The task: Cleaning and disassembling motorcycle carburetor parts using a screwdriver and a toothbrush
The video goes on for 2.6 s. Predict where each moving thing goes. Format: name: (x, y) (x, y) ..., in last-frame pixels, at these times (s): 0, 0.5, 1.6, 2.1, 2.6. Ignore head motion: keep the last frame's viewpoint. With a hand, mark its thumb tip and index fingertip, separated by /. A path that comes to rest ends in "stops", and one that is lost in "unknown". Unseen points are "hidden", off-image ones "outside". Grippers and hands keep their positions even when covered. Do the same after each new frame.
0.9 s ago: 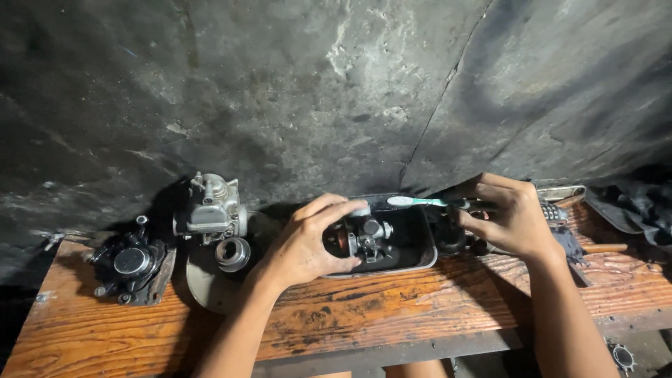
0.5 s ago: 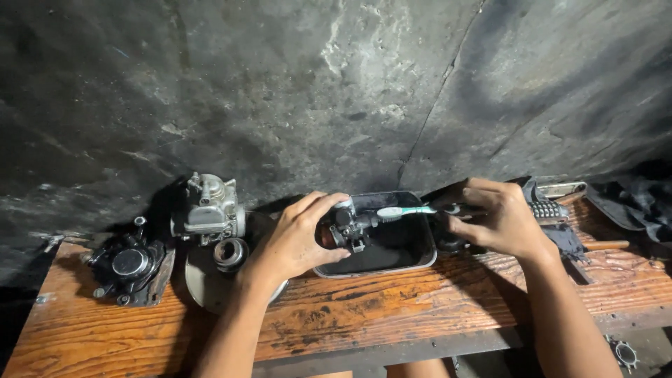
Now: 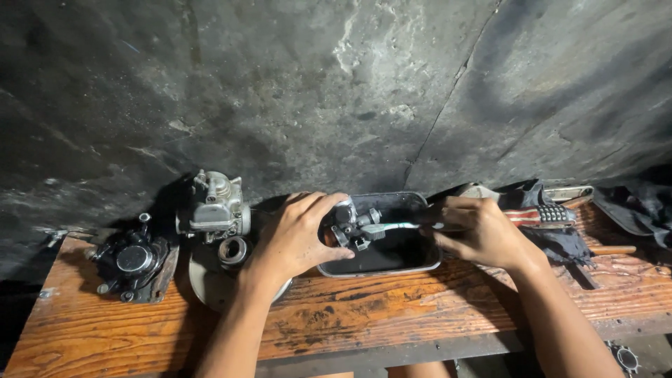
green and white toothbrush: (410, 226) (403, 224) (409, 209) (403, 213) (402, 216)
left hand: (349, 256)/(345, 200) (337, 252)/(353, 204) (330, 244)/(356, 198) stops
right hand: (431, 236)/(448, 231) (427, 229)/(429, 225) (437, 205)/(431, 202) (428, 212)/(421, 206) (429, 217)/(425, 215)

